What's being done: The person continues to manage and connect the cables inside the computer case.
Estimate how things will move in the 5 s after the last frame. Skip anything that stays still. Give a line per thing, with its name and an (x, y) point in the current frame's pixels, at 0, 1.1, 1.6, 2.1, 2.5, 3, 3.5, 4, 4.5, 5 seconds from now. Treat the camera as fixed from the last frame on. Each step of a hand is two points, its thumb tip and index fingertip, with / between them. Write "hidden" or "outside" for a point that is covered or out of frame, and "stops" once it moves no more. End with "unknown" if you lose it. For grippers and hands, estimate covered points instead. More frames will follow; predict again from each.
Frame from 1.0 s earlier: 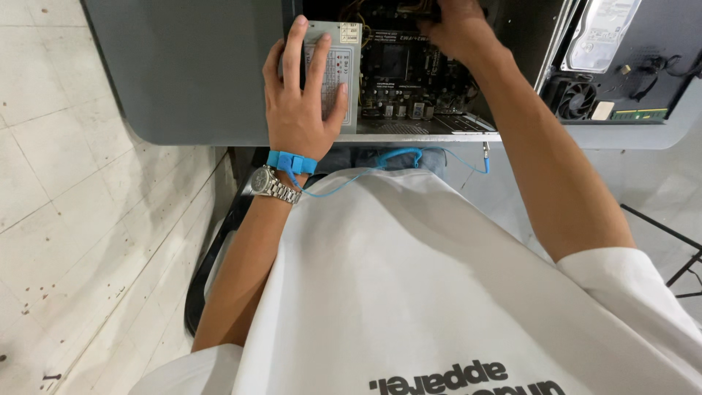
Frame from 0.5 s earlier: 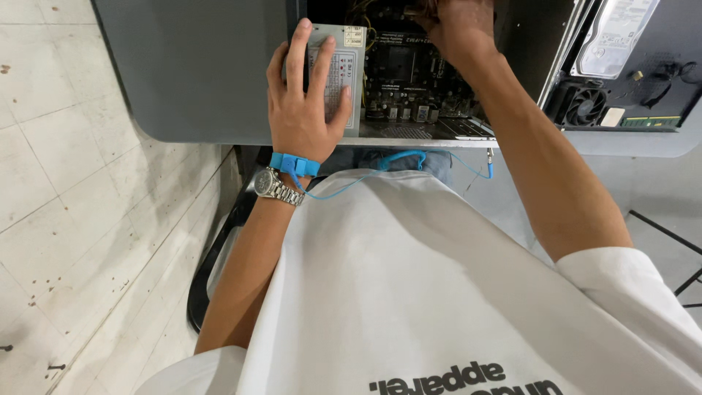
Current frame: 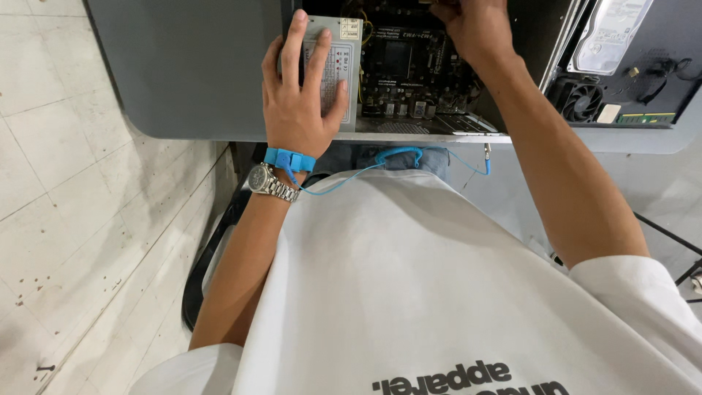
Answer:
white 24-pin power connector with multicolored wires: hidden (402, 57) (434, 30) outside outside (399, 28) (402, 52) (408, 50) (406, 50) (394, 50)
left hand: (342, 83)/(330, 42) (340, 82)/(329, 39) (416, 34)/outside outside outside (397, 22)/outside (405, 53)/outside (417, 48)/outside (412, 47)/(417, 10) (399, 45)/(408, 10)
right hand: (434, 9)/outside (422, 55)/(405, 65) (443, 25)/(442, 43) outside/(446, 8) outside/(446, 19) (436, 17)/(433, 1) (434, 43)/(442, 27) (434, 45)/(445, 28) (435, 46)/(447, 33) (426, 52)/(444, 61)

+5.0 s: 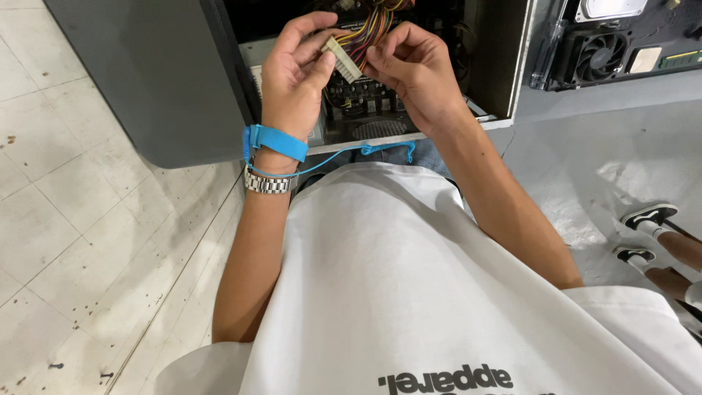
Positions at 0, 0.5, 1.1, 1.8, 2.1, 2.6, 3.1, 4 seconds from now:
white 24-pin power connector with multicolored wires: (342, 59) (413, 20) (387, 41) stops
left hand: (337, 59)/(336, 23) (239, 68)/(244, 43) (272, 93)/(263, 56) (272, 92)/(262, 57) (273, 93)/(260, 58) (273, 92)/(261, 54) (272, 89)/(255, 49) (275, 86)/(257, 49)
right hand: (370, 58)/(389, 64) (437, 3)/outside (391, 71)/(383, 63) (354, 110)/(357, 101) (353, 113)/(358, 103) (356, 112)/(360, 104) (351, 113)/(361, 105) (343, 110)/(363, 109)

